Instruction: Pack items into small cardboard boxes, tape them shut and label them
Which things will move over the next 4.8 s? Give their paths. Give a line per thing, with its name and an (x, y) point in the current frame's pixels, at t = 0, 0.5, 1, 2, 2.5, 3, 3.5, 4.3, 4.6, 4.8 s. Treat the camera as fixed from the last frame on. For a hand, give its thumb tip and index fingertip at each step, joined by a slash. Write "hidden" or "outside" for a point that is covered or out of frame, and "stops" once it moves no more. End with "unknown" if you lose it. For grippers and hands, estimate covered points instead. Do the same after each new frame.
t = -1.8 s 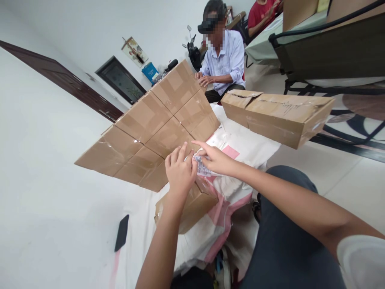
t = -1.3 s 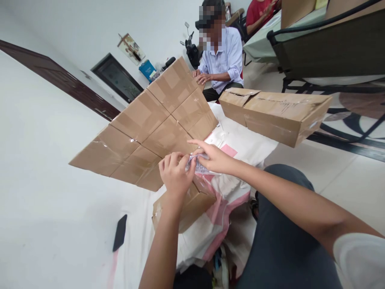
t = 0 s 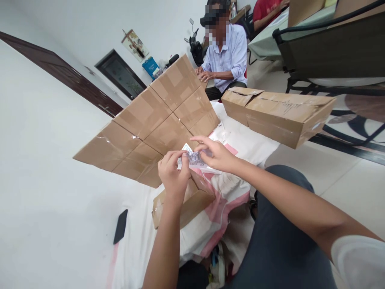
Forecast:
white label sheet: (195, 158) (194, 158) (197, 162) (206, 149) (204, 154) stops
small sticker label: hidden hidden hidden (176, 170) (188, 173) (205, 177) (202, 179) stops
left hand: (187, 154)/(189, 154) (191, 155)/(190, 155) (188, 157)/(191, 157) (172, 169)/(178, 172) (185, 175)/(189, 178) (182, 174)/(184, 177) stops
right hand: (202, 155)/(189, 141) (201, 155)/(189, 142) (200, 156)/(188, 142) (217, 138)/(216, 128) (189, 172)/(188, 174) (206, 172)/(204, 175) (203, 177)/(201, 180) stops

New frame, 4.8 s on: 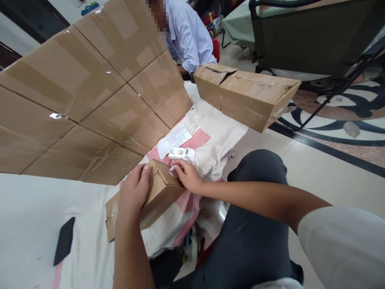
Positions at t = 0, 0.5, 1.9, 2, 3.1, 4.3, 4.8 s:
left hand: (147, 168)/(150, 170) (147, 167)/(150, 170) (148, 168)/(149, 168) (148, 168)/(149, 168) (148, 168)/(150, 168) (144, 170)/(148, 171) (153, 235)/(157, 236)
right hand: (175, 166)/(172, 168) (174, 170)/(170, 173) (173, 171)/(173, 174) (174, 170)/(174, 173) (174, 176)/(178, 178) (153, 203)/(132, 175) (304, 155)/outside

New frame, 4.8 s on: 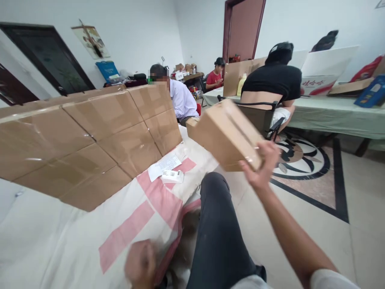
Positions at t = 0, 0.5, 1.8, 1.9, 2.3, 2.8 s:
small taped cardboard box: (230, 136) (250, 173) (176, 164) (176, 164) hidden hidden
left hand: (147, 245)/(150, 245) (166, 239)/(168, 238) (121, 231)/(124, 218) (92, 233)/(97, 219) (60, 196)/(68, 188) unknown
right hand: (240, 163)/(257, 145) (270, 166)/(277, 154) unknown

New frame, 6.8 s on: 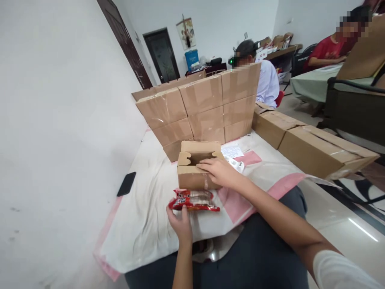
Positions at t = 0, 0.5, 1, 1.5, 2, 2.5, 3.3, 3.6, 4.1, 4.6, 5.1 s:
small cardboard box with round stamp: (200, 165) (203, 167) (201, 188) (198, 187) (200, 193) (202, 185) (198, 183) (198, 184) (199, 184) (196, 186) (196, 186)
red snack packet: (194, 201) (170, 214) (196, 182) (207, 186) (203, 193) (206, 188) hidden hidden hidden hidden hidden
left hand: (182, 203)/(172, 198) (154, 218)/(151, 220) (181, 177)/(178, 176) (197, 186)/(194, 185) (188, 191)/(192, 194) (184, 188)/(189, 186) (208, 189)/(208, 177) (205, 187)/(199, 174) (189, 172)/(191, 163) (242, 173)/(239, 160) (243, 169)/(227, 153)
right hand: (210, 174)/(197, 168) (221, 182)/(213, 170) (227, 187)/(215, 185) (226, 194)/(222, 188) (217, 180)/(218, 183) (229, 168)/(229, 172) (215, 168)/(216, 158) (217, 165)/(215, 162) (219, 164)/(216, 161) (238, 161)/(238, 163) (234, 161)/(237, 164)

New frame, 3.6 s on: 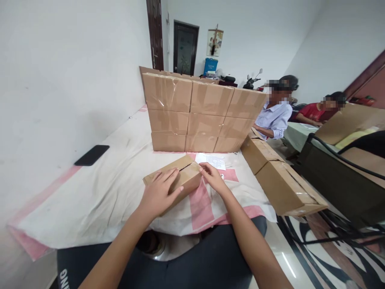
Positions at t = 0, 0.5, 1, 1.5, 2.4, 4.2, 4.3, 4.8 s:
left hand: (181, 187)/(179, 171) (171, 166)/(175, 158) (221, 185)/(223, 172) (221, 182)/(212, 163) (223, 183)/(212, 163) (224, 184)/(216, 165) (224, 183)/(221, 170) (217, 175)/(220, 175)
right hand: (200, 169)/(199, 166) (202, 169)/(201, 166) (219, 174)/(219, 175) (216, 172)/(217, 176) (222, 174)/(229, 178) (225, 178)/(227, 184) (224, 177)/(226, 183) (220, 177)/(226, 184)

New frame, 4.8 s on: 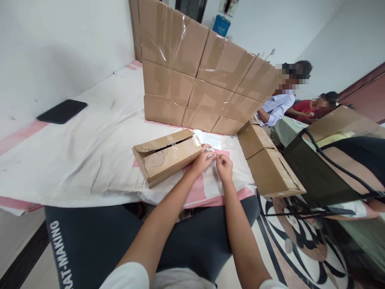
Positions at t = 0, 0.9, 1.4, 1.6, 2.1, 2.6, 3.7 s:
small cardboard box with round stamp: (167, 157) (164, 160) (164, 161) (164, 161) (164, 161) (162, 161) (164, 140)
strip of clear tape: (215, 156) (190, 153) (164, 151) (165, 147) (165, 146) (165, 148) (164, 135)
left hand: (214, 155)/(217, 155) (213, 205)/(210, 205) (165, 159)/(159, 153) (170, 159)/(163, 148) (172, 154)/(166, 142) (168, 157)/(169, 141) (217, 162)/(217, 163)
right hand: (217, 157)/(222, 164) (196, 155)/(193, 139) (190, 156)/(191, 138) stops

